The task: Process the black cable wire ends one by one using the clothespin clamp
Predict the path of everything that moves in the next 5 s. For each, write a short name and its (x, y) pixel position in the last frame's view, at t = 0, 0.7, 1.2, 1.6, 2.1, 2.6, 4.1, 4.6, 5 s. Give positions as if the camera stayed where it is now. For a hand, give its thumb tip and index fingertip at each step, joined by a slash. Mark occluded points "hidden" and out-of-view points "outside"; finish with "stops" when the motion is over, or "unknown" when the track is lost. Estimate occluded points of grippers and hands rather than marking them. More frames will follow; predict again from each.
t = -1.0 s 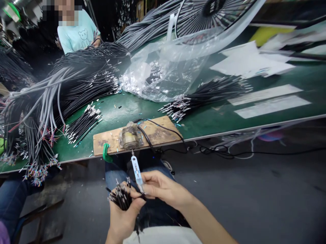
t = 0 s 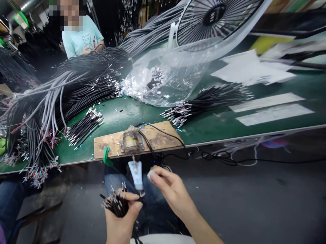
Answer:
bundle of short black cables: (120, 207) (127, 213) (128, 210) (130, 211) (124, 209) (118, 198) (127, 211) (128, 211) (123, 204)
left hand: (139, 200)/(137, 200) (135, 199)/(138, 207) (136, 197)/(138, 209) (138, 199)/(139, 210) (142, 203)/(142, 208) (135, 192)/(133, 197) (136, 203)/(139, 209) (142, 203)/(136, 209) (143, 201)/(139, 204)
right hand: (149, 173)/(151, 183) (143, 192)/(142, 204) (143, 191)/(139, 201) (143, 191)/(146, 202) (144, 194)/(144, 198) (138, 162)/(130, 176) (143, 194)/(141, 208) (145, 190)/(148, 202) (145, 195)/(139, 197)

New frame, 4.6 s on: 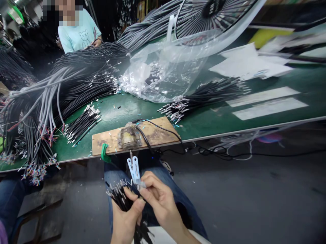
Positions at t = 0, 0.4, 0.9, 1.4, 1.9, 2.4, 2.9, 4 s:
bundle of short black cables: (125, 205) (121, 199) (121, 201) (122, 204) (122, 202) (117, 203) (116, 194) (130, 209)
left hand: (139, 197)/(134, 204) (140, 195)/(136, 198) (134, 196)/(132, 201) (135, 195)/(132, 201) (133, 193)/(134, 202) (138, 199)/(133, 201) (135, 189)/(131, 190) (139, 204)/(137, 205)
right hand: (141, 185)/(144, 196) (141, 189)/(136, 192) (148, 203)/(138, 192) (143, 187)/(140, 193) (139, 190)/(141, 200) (137, 162)/(139, 175) (139, 156)/(128, 164) (140, 194)/(143, 203)

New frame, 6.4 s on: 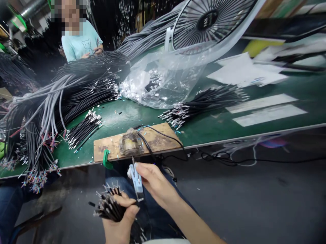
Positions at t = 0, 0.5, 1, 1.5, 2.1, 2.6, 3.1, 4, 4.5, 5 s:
bundle of short black cables: (115, 209) (119, 206) (131, 214) (128, 216) (128, 215) (129, 213) (129, 213) (124, 210) (118, 204) (119, 207)
left hand: (135, 203)/(132, 205) (136, 201)/(134, 202) (150, 214)/(145, 209) (140, 206)/(137, 210) (140, 206)/(136, 209) (139, 203)/(141, 213) (134, 199)/(138, 209) (143, 206)/(141, 213) (140, 201)/(133, 204) (140, 204)/(132, 205)
right hand: (134, 164)/(136, 178) (145, 166)/(139, 176) (138, 203)/(140, 212) (145, 193)/(150, 209) (141, 193)/(148, 206) (145, 196)/(143, 191) (145, 200)/(144, 201) (141, 197)/(148, 209) (137, 166)/(133, 177) (144, 172)/(140, 180)

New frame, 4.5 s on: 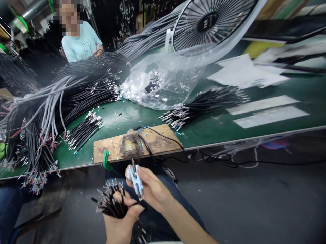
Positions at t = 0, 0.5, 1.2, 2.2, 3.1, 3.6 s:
bundle of short black cables: (117, 207) (119, 210) (123, 213) (119, 204) (127, 226) (129, 228)
left hand: (140, 203)/(133, 207) (140, 207)/(132, 208) (136, 205)/(137, 217) (137, 198)/(133, 200) (145, 219)/(143, 221) (143, 218)/(143, 221)
right hand: (137, 169)/(132, 179) (143, 174)/(140, 182) (141, 202)/(146, 215) (139, 166)/(131, 174) (146, 204)/(148, 220) (151, 203)/(152, 222)

